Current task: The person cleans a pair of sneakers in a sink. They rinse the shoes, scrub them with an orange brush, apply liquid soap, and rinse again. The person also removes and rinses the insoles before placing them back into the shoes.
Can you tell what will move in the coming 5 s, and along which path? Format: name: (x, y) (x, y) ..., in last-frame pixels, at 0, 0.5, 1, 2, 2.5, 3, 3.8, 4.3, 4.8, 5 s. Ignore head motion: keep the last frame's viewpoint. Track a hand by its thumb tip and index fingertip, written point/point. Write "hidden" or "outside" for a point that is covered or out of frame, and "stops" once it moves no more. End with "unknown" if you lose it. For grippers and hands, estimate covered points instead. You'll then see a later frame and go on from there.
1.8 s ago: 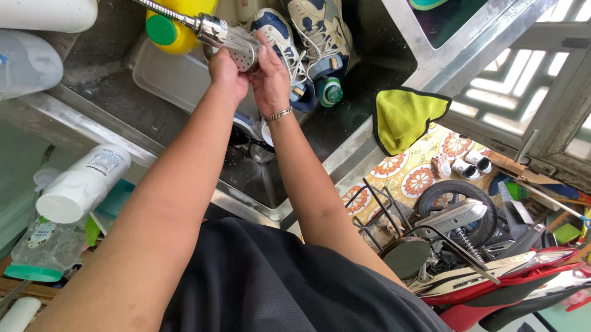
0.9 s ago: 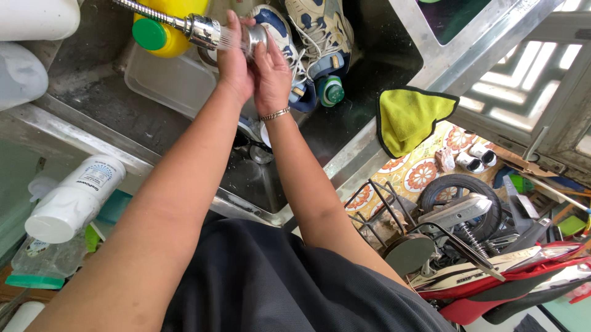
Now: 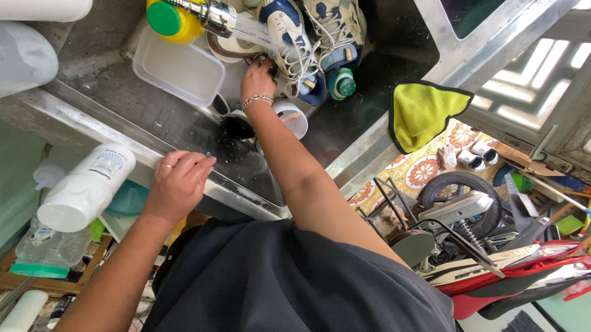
round metal drain strainer: (266, 65) hidden hidden hidden hidden hidden (315, 103) stops
left hand: (209, 172)/(213, 161) (213, 164)/(203, 168) (209, 162)/(201, 167) (207, 160)/(198, 165) (207, 162)/(199, 163) (206, 160)/(198, 162) (230, 234)/(229, 219) (197, 222)/(194, 206) (250, 202)/(250, 189) (252, 204)/(251, 192)
right hand: (252, 71)/(255, 68) (244, 67)/(245, 67) (249, 66)/(248, 61) (259, 12)/(251, 7) outside outside (317, 265)/(320, 249) (369, 249)/(375, 240) outside (512, 305)/(533, 308)

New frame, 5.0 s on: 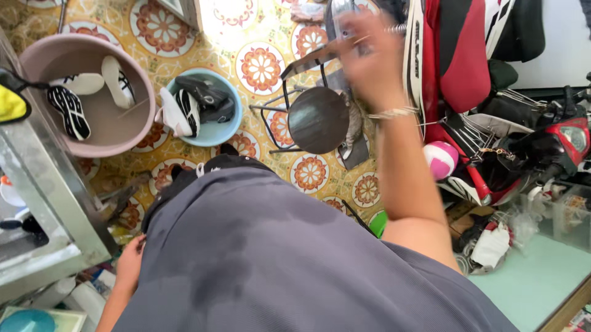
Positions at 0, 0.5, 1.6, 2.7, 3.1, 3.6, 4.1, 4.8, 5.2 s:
metal chair with round dark seat: (318, 118) (307, 118) (287, 192) (283, 133) (283, 136) (239, 140) (166, 198) hidden hidden
left hand: (149, 241)/(145, 234) (157, 276)/(153, 269) (109, 313)/(107, 299) (53, 161)/(56, 176) (27, 153)/(46, 165) outside unknown
right hand: (342, 52)/(349, 28) (308, 75)/(307, 70) (310, 170)/(311, 166) (286, 147)/(281, 138) (289, 141)/(288, 134) (257, 145)/(253, 138) (75, 178)/(45, 174) (41, 226)/outside (70, 206)/(37, 204)

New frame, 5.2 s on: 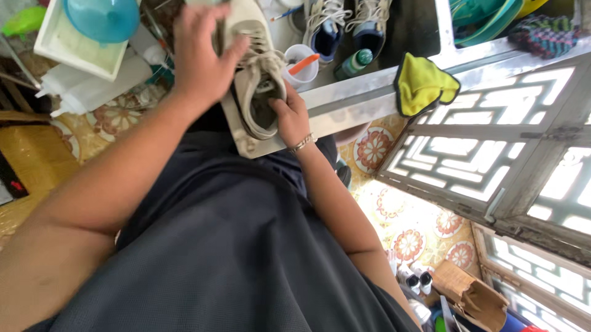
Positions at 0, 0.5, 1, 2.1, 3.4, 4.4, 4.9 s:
white Nike sneaker with gum sole: (253, 66) (250, 82) (243, 101) (247, 111) (229, 114) (225, 93) (215, 75)
orange scrub brush: (303, 64) (303, 64) (303, 64) (303, 64) (303, 64) (291, 76) (294, 77)
left hand: (247, 48)/(227, 17) (234, 109)/(227, 63) (217, 127)/(218, 87) (221, 135)/(244, 119) (223, 110)/(227, 95) (221, 143)/(238, 139) (197, 97)/(217, 88)
right hand: (271, 105)/(271, 75) (283, 100)/(276, 86) (305, 108)/(297, 104) (306, 119)/(322, 103) (252, 126)/(256, 100) (298, 71)/(298, 65) (297, 77)/(298, 73)

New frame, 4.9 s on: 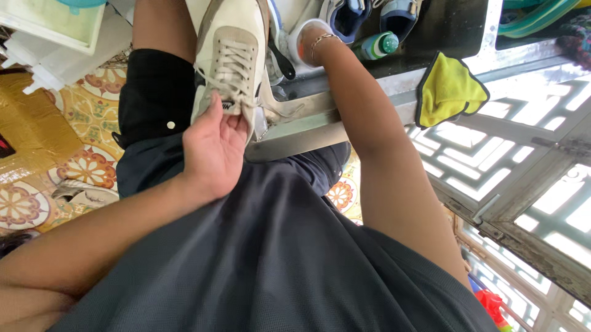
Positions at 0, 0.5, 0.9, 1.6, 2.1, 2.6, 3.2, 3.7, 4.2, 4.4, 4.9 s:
white Nike sneaker with gum sole: (231, 66) (248, 71) (266, 83) (302, 103) (305, 103) (310, 97) (306, 102) (311, 98) (310, 102) (310, 108) (311, 103)
orange scrub brush: (302, 48) (330, 47) (369, 44) (342, 92) (348, 97) (310, 129) (337, 123) (307, 138) (344, 110) (370, 96) (338, 111)
left hand: (209, 94)/(231, 79) (238, 77)/(249, 61) (226, 71)/(264, 58) (260, 84)/(310, 73) (262, 86)/(308, 77) (261, 83)/(309, 76) (259, 85)/(308, 76) (258, 78)/(312, 75) stops
right hand: (307, 50)/(308, 45) (306, 50)/(310, 44) (361, 62)/(371, 52) (324, 108)/(340, 74) (329, 109)/(343, 80) (323, 123)/(325, 101) (323, 125)/(335, 105) (324, 131)/(328, 106) (337, 118)/(342, 98) (346, 111)/(357, 86) (342, 113)/(358, 88)

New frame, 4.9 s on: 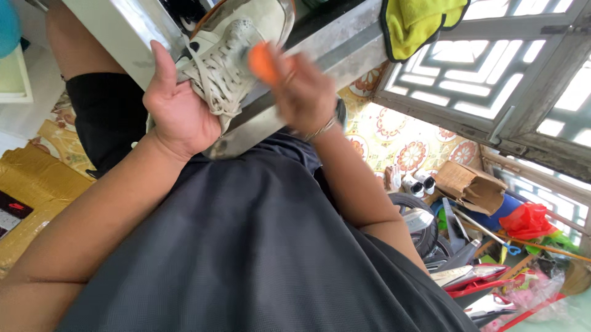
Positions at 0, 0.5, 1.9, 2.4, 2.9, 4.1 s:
white Nike sneaker with gum sole: (231, 60) (229, 57) (226, 71) (228, 70) (234, 61) (240, 64)
orange scrub brush: (263, 63) (248, 71) (255, 36) (274, 40) (230, 75) (247, 88)
left hand: (152, 42)/(230, 32) (154, 40)/(234, 30) (145, 46)/(243, 32) (128, 36)/(244, 33) (124, 32)/(243, 29) (140, 36)/(254, 34)
right hand: (283, 69)/(283, 33) (267, 75)/(268, 44) (264, 68)/(253, 28) (264, 70)/(261, 35) (244, 85)/(237, 46) (259, 90)/(246, 61)

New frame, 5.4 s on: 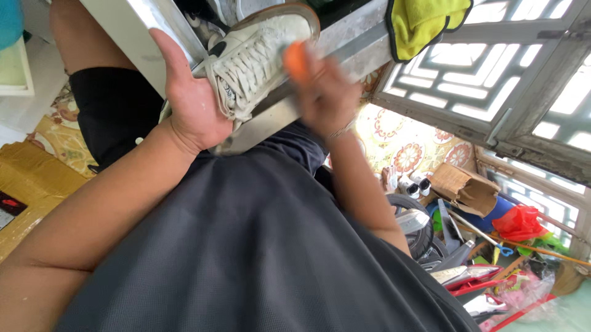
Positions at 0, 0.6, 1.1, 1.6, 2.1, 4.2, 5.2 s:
white Nike sneaker with gum sole: (249, 63) (239, 62) (236, 56) (192, 46) (204, 55) (205, 72) (210, 76)
orange scrub brush: (297, 62) (313, 35) (302, 35) hidden hidden (256, 35) (260, 50)
left hand: (154, 37)/(266, 30) (146, 36)/(258, 31) (120, 21)/(244, 23) (220, 80)/(227, 43) (226, 78)/(224, 82) (239, 112)/(248, 112) (243, 115)/(252, 114)
right hand: (281, 83)/(284, 56) (297, 59)/(309, 28) (306, 50)/(315, 17) (269, 41)/(263, 37) (270, 31)/(266, 17) (288, 22)/(291, 23) (288, 27)/(292, 19)

